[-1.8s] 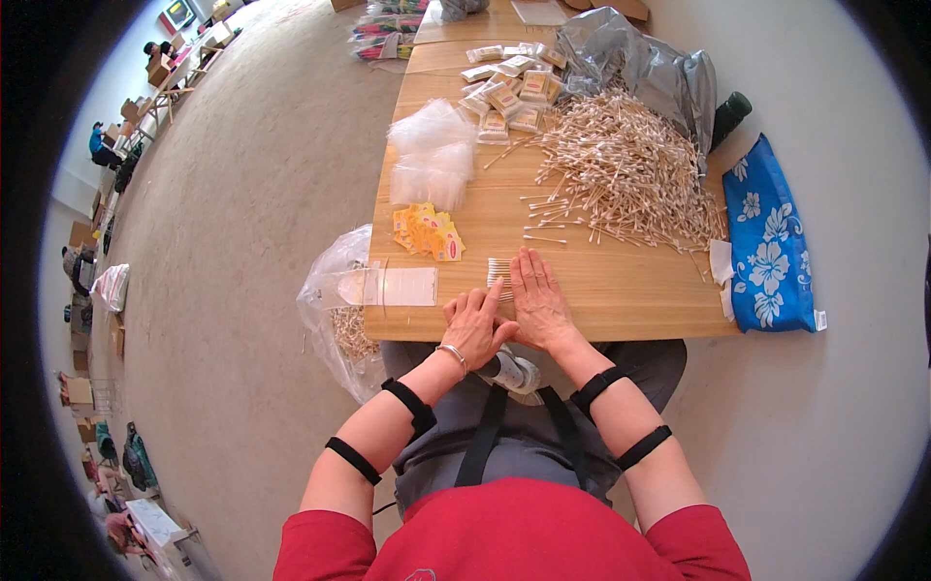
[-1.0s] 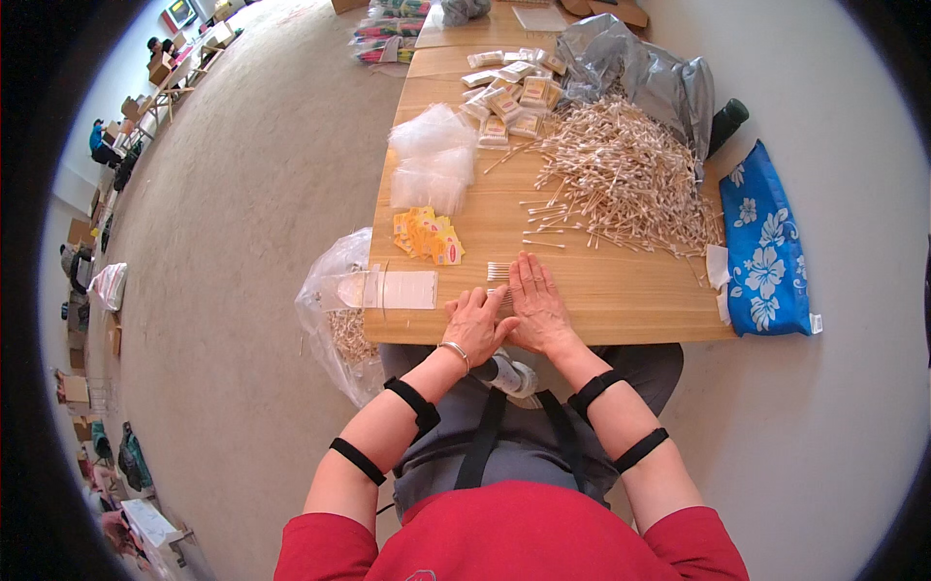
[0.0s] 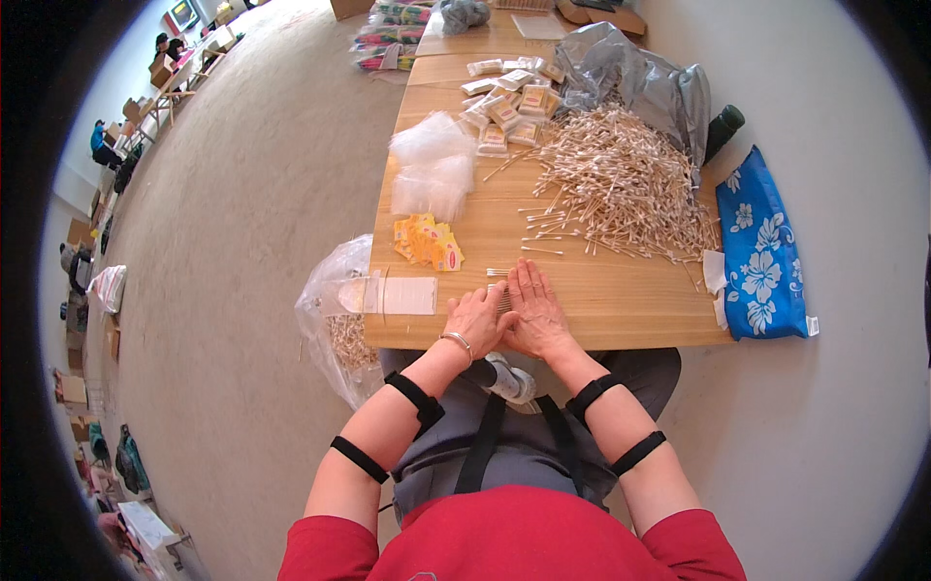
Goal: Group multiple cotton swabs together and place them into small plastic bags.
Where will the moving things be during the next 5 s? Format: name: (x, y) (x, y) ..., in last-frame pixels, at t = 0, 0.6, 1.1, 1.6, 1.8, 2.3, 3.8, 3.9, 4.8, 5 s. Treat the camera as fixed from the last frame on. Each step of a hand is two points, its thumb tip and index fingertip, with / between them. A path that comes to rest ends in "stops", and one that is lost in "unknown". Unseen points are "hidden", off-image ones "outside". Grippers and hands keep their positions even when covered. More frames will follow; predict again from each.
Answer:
bunch of cotton swabs: (503, 295) (499, 297) (495, 299) (480, 301) (445, 303) (403, 303) (375, 304) (374, 304) (375, 299) (383, 297)
small clear plastic bag: (356, 295) (356, 295) (356, 295) (356, 295) (356, 295) (356, 295) (365, 304) (365, 303) (374, 299) (379, 296)
left hand: (513, 315)/(501, 277) (497, 284)/(493, 267) (490, 274)/(486, 257) (463, 282)/(471, 268) (426, 284)/(435, 269) (376, 286)/(390, 271) (369, 321)/(369, 284) (368, 321)/(368, 283) (362, 283)/(367, 293) (362, 281)/(367, 291)
right hand: (499, 324)/(515, 268) (491, 326)/(515, 268) (484, 323)/(514, 272) (471, 327)/(495, 282) (440, 328)/(459, 282) (405, 331)/(420, 284) (376, 332)/(390, 284) (375, 331)/(388, 283) (386, 306)/(392, 266) (458, 267)/(452, 248)

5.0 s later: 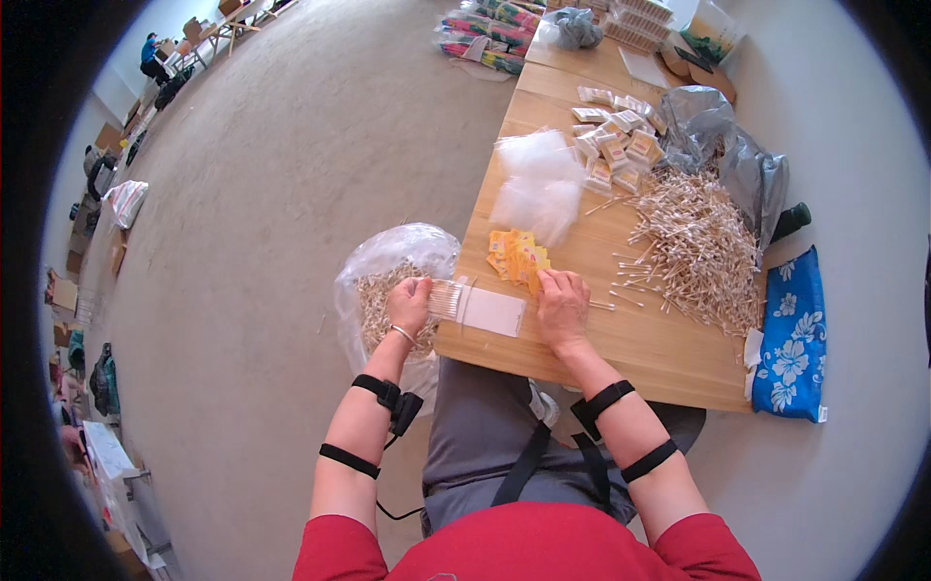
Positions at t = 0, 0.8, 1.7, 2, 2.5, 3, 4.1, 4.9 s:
yellow label card: (541, 282) (521, 312) (492, 347) (497, 361) (489, 364) (479, 332) (441, 299) (435, 297)
left hand: (427, 278)/(429, 289) (426, 277)/(426, 288) (431, 277)/(430, 287) (430, 274)/(427, 287) (428, 276)/(426, 287) (429, 275)/(429, 286) (424, 280)/(426, 287) (567, 313)/(577, 295)
right hand: (539, 292)/(538, 272) (517, 301)/(517, 295) (500, 360)/(499, 332) (504, 368)/(501, 341) (502, 363)/(501, 346) (488, 325)/(491, 318) (468, 293)/(474, 282) (622, 293)/(620, 282)

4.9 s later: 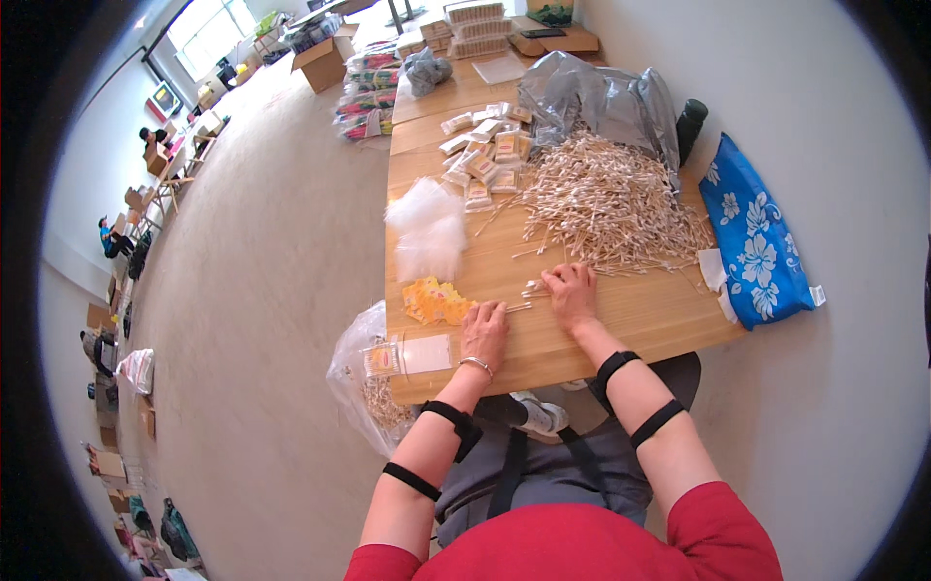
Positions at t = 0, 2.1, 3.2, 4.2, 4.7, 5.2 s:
bunch of cotton swabs: (541, 288) (532, 320) (527, 330) (531, 322) (519, 340) (526, 324)
left hand: (503, 325)/(503, 306) (533, 341)/(526, 312) (535, 340)/(525, 315) (527, 337)/(513, 301) (505, 333)/(499, 304) (526, 342)/(504, 306)
right hand: (550, 284)/(544, 276) (544, 310)/(540, 297) (523, 305)/(524, 297) (553, 303)/(553, 293) (520, 366)/(525, 320) (551, 306)/(552, 295)

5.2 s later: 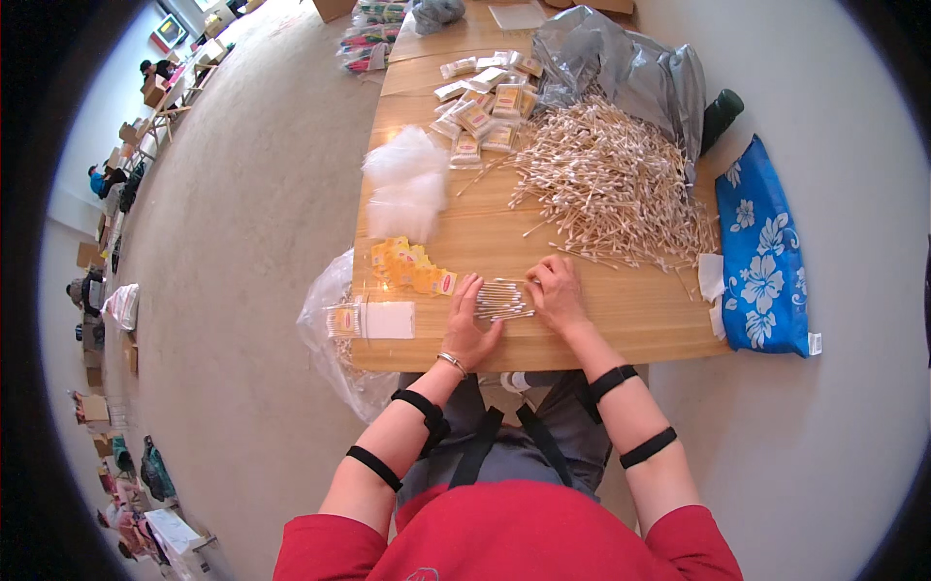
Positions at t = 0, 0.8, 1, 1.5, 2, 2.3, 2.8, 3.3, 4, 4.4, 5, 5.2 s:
bunch of cotton swabs: (502, 298) (500, 299) (500, 299) (500, 300) (502, 301) (503, 299) (498, 293) (490, 295) (489, 303) stops
left hand: (499, 319)/(480, 278) (489, 317)/(490, 322) (460, 337)/(462, 349) (326, 391)/(323, 383) (487, 324)/(472, 283) (497, 324)/(475, 276) (471, 296)/(460, 266) (458, 275)/(464, 255) (463, 279)/(470, 257) (451, 278)/(467, 257) (483, 354)/(479, 320) (488, 359)/(482, 320)
right hand: (532, 284)/(534, 272) (512, 336)/(518, 331) (525, 332)/(528, 330) (516, 308)/(519, 267) (544, 316)/(547, 301) (528, 318)/(532, 304) (519, 298)/(532, 261) (512, 281)/(518, 253) (510, 280)/(505, 262) (482, 331)/(502, 284) (476, 343)/(499, 285) (476, 342)/(500, 285)

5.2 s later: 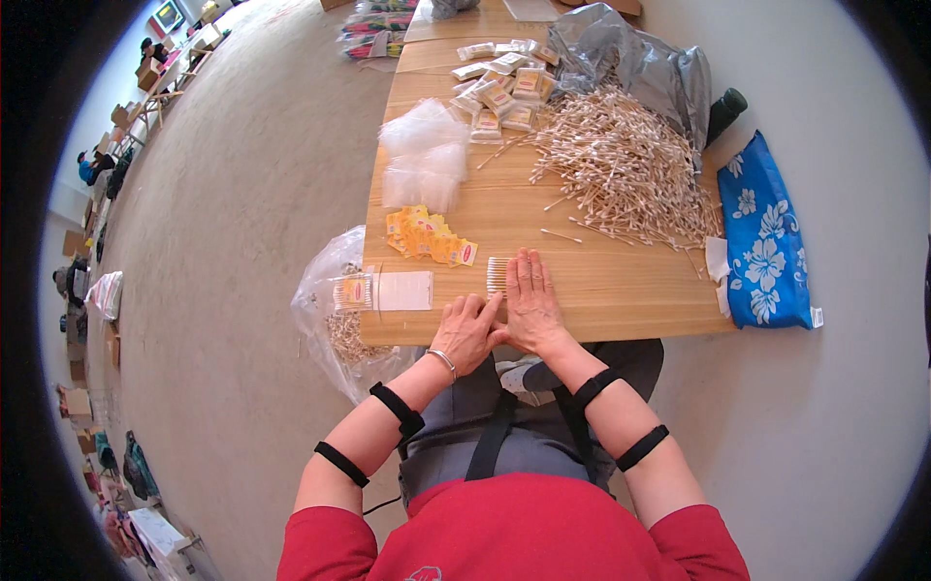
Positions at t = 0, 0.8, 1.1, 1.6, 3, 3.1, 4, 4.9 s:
bunch of cotton swabs: (500, 277) (499, 276) (502, 276) (501, 278) (502, 290) (505, 291) (495, 290) (476, 300)
left hand: (504, 334)/(498, 293) (517, 329)/(498, 284) (519, 328)/(499, 282) (520, 321)/(501, 275) (500, 296)/(495, 267) (501, 297)/(496, 271) (479, 265)/(487, 246) (453, 281)/(467, 258)
right hand: (489, 318)/(515, 259) (498, 313)/(515, 258) (501, 312)/(516, 258) (498, 317)/(516, 259) (495, 311)/(516, 258) (492, 314)/(517, 258) (480, 318)/(515, 263) (471, 332)/(493, 285)

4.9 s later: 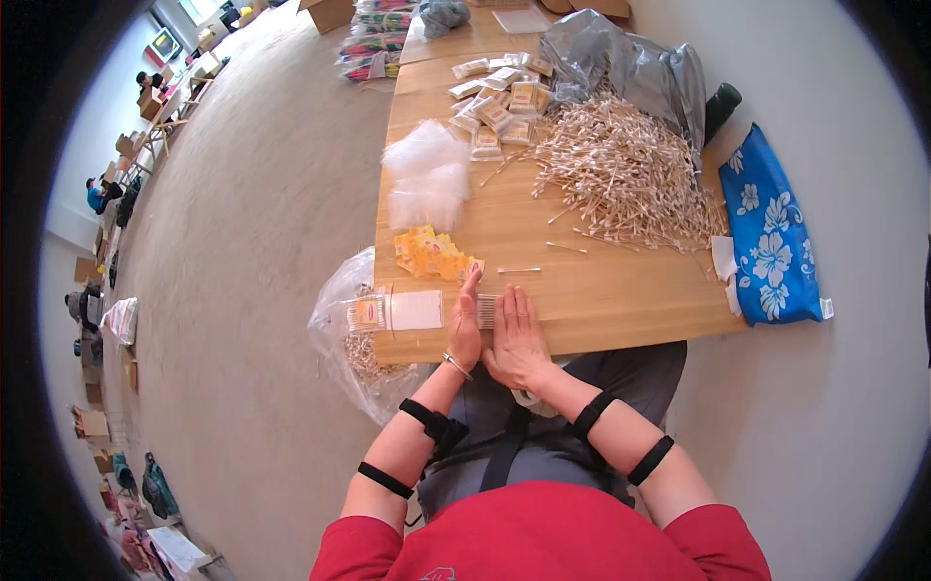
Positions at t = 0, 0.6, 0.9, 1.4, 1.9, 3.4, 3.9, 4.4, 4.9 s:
bunch of cotton swabs: (365, 312) (365, 312) (365, 312) (365, 312) (365, 312) (389, 307) (376, 305) (372, 307) (381, 305)
bunch of cotton swabs: (487, 311) (423, 305) (424, 305) (420, 306) (417, 306) (400, 306) (397, 304) (379, 308) (384, 305)
small clear plastic bag: (362, 312) (362, 312) (362, 312) (362, 312) (362, 312) (388, 307) (382, 306) (371, 308) (379, 305)
yellow label card: (367, 312) (367, 312) (367, 312) (367, 312) (367, 312) (385, 307) (381, 306) stops
left hand: (463, 294)/(476, 270) (387, 292)/(404, 271) (394, 292)/(409, 272) (389, 295)/(402, 275) (387, 296)/(398, 277) (366, 292)/(383, 303) (346, 290)/(367, 287) (342, 293)/(370, 276) (365, 292)/(370, 279)
right hand: (484, 342)/(504, 295) (424, 339)/(437, 289) (428, 346)/(434, 292) (423, 342)/(434, 290) (424, 341)/(431, 290) (400, 340)/(412, 287) (395, 301)/(414, 260) (372, 296)/(389, 264) (388, 302)/(387, 265)

